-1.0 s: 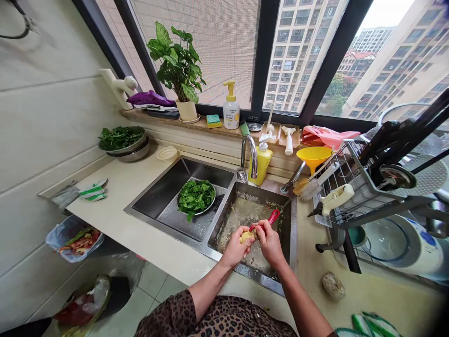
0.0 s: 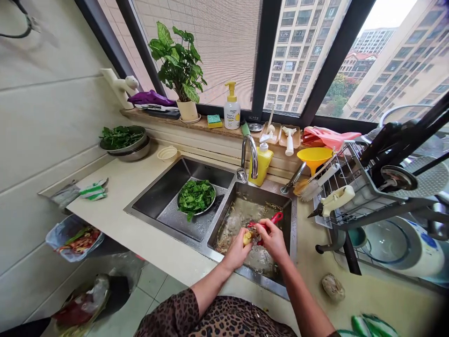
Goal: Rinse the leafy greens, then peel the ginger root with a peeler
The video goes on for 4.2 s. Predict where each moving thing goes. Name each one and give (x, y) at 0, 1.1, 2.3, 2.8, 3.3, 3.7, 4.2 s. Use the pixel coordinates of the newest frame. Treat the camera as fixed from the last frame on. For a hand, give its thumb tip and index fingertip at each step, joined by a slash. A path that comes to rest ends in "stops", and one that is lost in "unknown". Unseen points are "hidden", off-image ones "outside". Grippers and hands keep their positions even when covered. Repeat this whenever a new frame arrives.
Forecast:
red peeler: (271, 222) (273, 223) (271, 223) (264, 242) (270, 225) (272, 224) (272, 220)
right hand: (259, 224)/(259, 226) (258, 225)/(260, 228) (253, 227)/(255, 227) (257, 249)/(259, 253) (256, 230)/(258, 231) (262, 227)/(263, 230) (263, 224)/(263, 228)

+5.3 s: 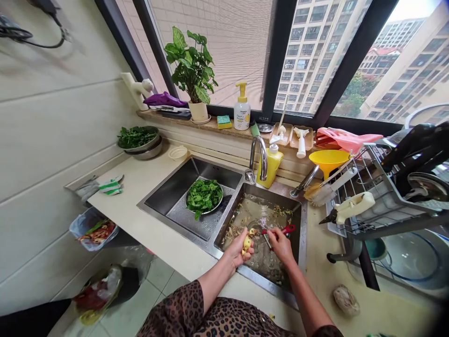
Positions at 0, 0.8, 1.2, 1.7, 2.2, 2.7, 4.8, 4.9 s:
ginger root: (248, 242) (259, 241) (256, 243) (256, 244) (251, 242) (257, 249) hidden (257, 241)
red peeler: (281, 231) (291, 227) (285, 225) (278, 225) (276, 226) (274, 227) (275, 239) (280, 239)
left hand: (251, 231)/(252, 236) (262, 255)/(261, 241) (261, 254)/(259, 248) (256, 232)/(260, 248) (258, 249)/(256, 241) (264, 258)/(259, 254) unknown
right hand: (267, 233)/(267, 238) (273, 227)/(273, 230) (270, 229)/(269, 230) (265, 234)/(264, 235) unknown

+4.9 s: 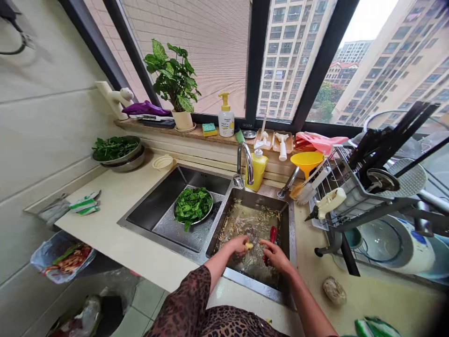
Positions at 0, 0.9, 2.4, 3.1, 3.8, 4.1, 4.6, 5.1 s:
ginger root: (249, 245) (255, 246) (246, 243) (259, 245) (254, 244) (254, 239) (256, 248) (255, 249)
red peeler: (272, 240) (275, 235) hidden (278, 238) (272, 230) (279, 232) (276, 229) (270, 229)
left hand: (253, 249)/(252, 243) (264, 255)/(262, 240) (244, 252)/(247, 244) (265, 258)/(266, 242) (258, 252)/(259, 239) (258, 246)/(261, 239) (262, 256)/(264, 246) (258, 254)/(259, 248)

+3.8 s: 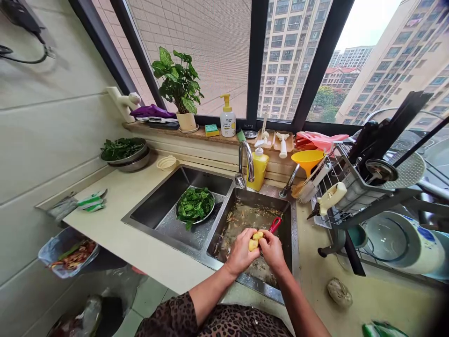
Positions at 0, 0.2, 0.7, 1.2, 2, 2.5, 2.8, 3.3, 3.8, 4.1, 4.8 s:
ginger root: (255, 241) (255, 235) (257, 244) (256, 246) (255, 243) (241, 235) (247, 242) (249, 242) (251, 241) (249, 241) (252, 235)
red peeler: (273, 227) (280, 229) (277, 226) (271, 227) (278, 227) (261, 236) (270, 221) (276, 218) (282, 222) (286, 224) (266, 231)
left hand: (258, 249)/(260, 236) (259, 243)/(262, 236) (262, 253)/(265, 244) (259, 251)/(260, 245) (257, 233)/(261, 242) (251, 240)/(248, 234) (256, 249)/(253, 245) (257, 252)/(254, 249) (256, 248)/(254, 243) (254, 248)/(254, 242) (253, 244)/(258, 232)
right hand: (259, 238)/(255, 236) (266, 236)/(262, 234) (268, 242)/(262, 242) (263, 245)/(258, 243) (267, 236)/(264, 235) (258, 243)/(256, 239) (260, 226)/(258, 226) (260, 227)/(260, 228) (263, 228)/(264, 231) (267, 230)/(267, 233) (257, 236)/(253, 231)

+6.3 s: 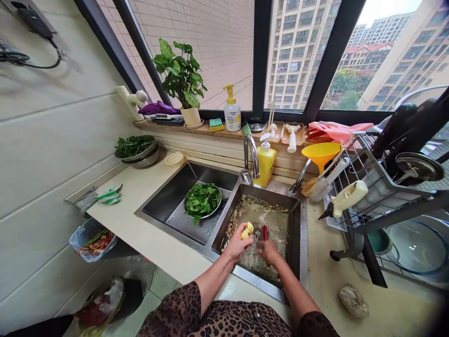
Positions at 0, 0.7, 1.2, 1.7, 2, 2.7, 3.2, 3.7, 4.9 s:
ginger root: (247, 231) (255, 235) (256, 235) (258, 235) (258, 233) (254, 232) (248, 233) (252, 231) (245, 236)
red peeler: (265, 236) (269, 228) (272, 228) (275, 226) (271, 228) (270, 225) (276, 221) (275, 223) (262, 236)
left hand: (255, 239)/(252, 227) (259, 242)/(263, 233) (261, 243)/(264, 231) (256, 242)/(264, 228) (256, 239)/(261, 227) (252, 240)/(256, 230) (253, 244)/(251, 234) (253, 241)/(254, 229) (245, 224)/(248, 228)
right hand: (255, 247)/(257, 246) (259, 233)/(255, 231) (260, 233)/(258, 232) (262, 236)/(257, 231) (261, 234)/(256, 230) (260, 232)/(257, 233) (264, 225)/(262, 224) (264, 229)/(261, 228) (256, 243)/(256, 241)

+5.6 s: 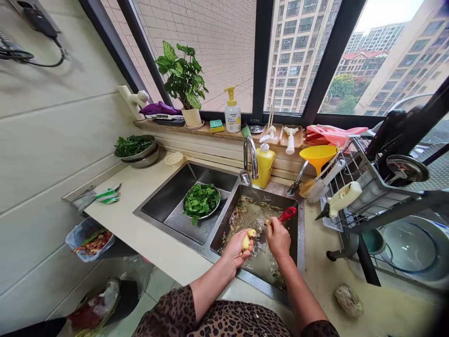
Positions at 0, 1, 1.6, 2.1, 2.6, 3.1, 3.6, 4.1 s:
ginger root: (248, 239) (253, 229) (253, 230) (253, 230) (242, 233) (247, 237) (243, 238) (249, 237)
red peeler: (283, 217) (267, 225) (265, 230) (266, 231) (274, 230) (281, 219) (264, 232) (270, 220)
left hand: (250, 228)/(251, 232) (251, 242)/(252, 222) (252, 242)/(254, 222) (251, 242)/(254, 221) (249, 238)/(244, 228) (254, 239)/(250, 235) (242, 229)/(244, 232) (248, 224)/(252, 228)
right hand: (267, 222)/(268, 224) (255, 232)/(255, 240) (257, 231)/(256, 237) (258, 233)/(256, 237) (258, 238)/(260, 242) (264, 225)/(264, 226) (262, 241)/(261, 242) (257, 227)/(256, 225)

